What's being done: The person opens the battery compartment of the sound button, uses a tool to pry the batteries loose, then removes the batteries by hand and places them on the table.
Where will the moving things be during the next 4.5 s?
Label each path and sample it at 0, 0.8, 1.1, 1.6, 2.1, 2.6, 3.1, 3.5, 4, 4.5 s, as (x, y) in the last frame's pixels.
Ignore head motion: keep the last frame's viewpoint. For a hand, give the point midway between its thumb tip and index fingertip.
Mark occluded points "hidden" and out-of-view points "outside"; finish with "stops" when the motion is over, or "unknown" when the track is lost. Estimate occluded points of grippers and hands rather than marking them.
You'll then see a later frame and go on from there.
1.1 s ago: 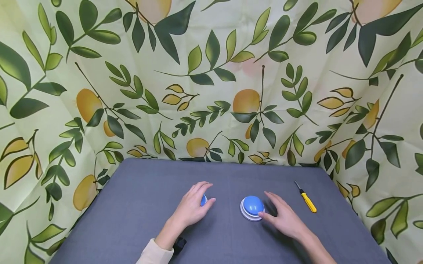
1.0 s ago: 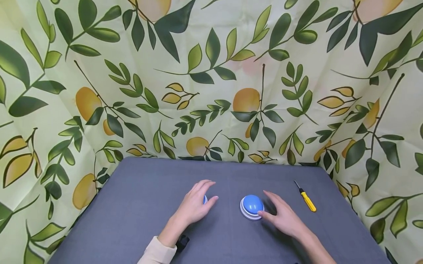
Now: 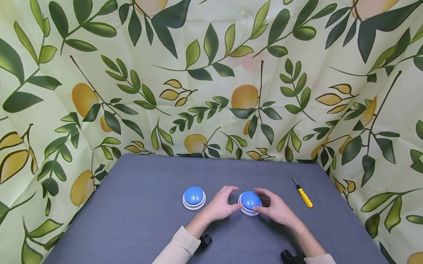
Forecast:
blue and white sound button: (250, 202) (250, 202) (249, 202) (243, 200) (235, 200) (228, 199) (224, 197) (224, 191) (223, 186) (222, 182)
left hand: (243, 199) (249, 203) (249, 203) (243, 201) (234, 200) (227, 200) (221, 200) (222, 194) (222, 187) (219, 185)
right hand: (256, 200) (257, 204) (256, 202) (250, 200) (241, 200) (233, 199) (230, 195) (232, 190) (233, 184) (232, 185)

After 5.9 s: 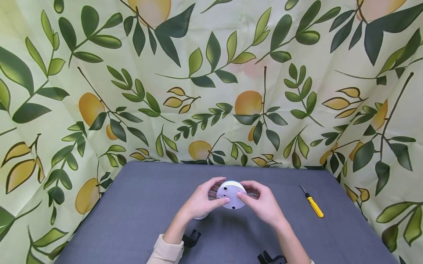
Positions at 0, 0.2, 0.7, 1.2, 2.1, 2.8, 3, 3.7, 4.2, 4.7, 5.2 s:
left hand: (230, 192) (231, 190) (233, 195) (235, 199) (234, 196) (235, 196) (236, 198) (235, 198) (233, 197) stops

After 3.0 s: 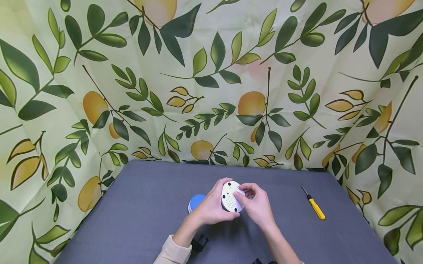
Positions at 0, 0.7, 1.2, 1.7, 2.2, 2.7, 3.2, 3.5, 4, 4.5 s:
white battery cover: (237, 191) (236, 191) (235, 190) (230, 189) (232, 191) (234, 190) (238, 186) (240, 180) (247, 177) (253, 176)
right hand: (240, 193) (240, 194) (240, 193) (236, 194) (238, 194) (240, 193) (243, 186) (245, 181) (253, 177) (258, 177)

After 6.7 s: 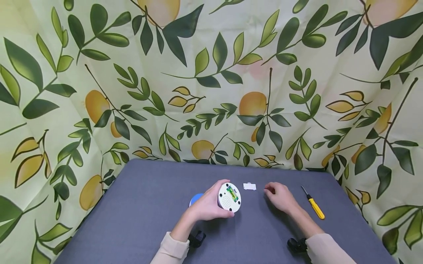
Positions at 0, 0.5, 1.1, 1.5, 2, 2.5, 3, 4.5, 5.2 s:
yellow-handled screwdriver: (313, 204) (313, 204) (313, 204) (312, 202) (311, 202) (300, 200) (291, 198) (265, 191) (263, 191)
right hand: (268, 192) (284, 201) (308, 204) (319, 207) (320, 211) (310, 205) (298, 200) (272, 192) (270, 191)

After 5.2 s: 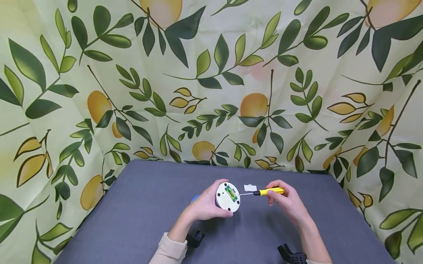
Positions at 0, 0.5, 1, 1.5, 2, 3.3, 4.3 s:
yellow-handled screwdriver: (264, 192) (260, 194) (260, 194) (260, 197) (260, 198) (259, 193) (257, 186)

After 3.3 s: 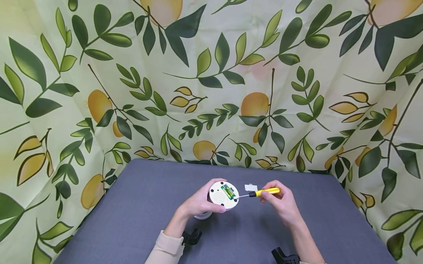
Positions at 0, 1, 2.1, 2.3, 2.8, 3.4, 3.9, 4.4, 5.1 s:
blue and white sound button: (223, 196) (225, 198) (228, 202) (228, 203) (229, 203) (228, 203) (229, 206) stops
yellow-handled screwdriver: (259, 193) (258, 186) (252, 186) (253, 186) (252, 185) (253, 187) (253, 190) (254, 187) (253, 186)
left hand: (228, 197) (230, 199) (233, 204) (233, 205) (234, 205) (233, 206) (233, 208) stops
right hand: (266, 194) (265, 186) (258, 187) (259, 186) (260, 184) (260, 187) (261, 188) (261, 187) (259, 185)

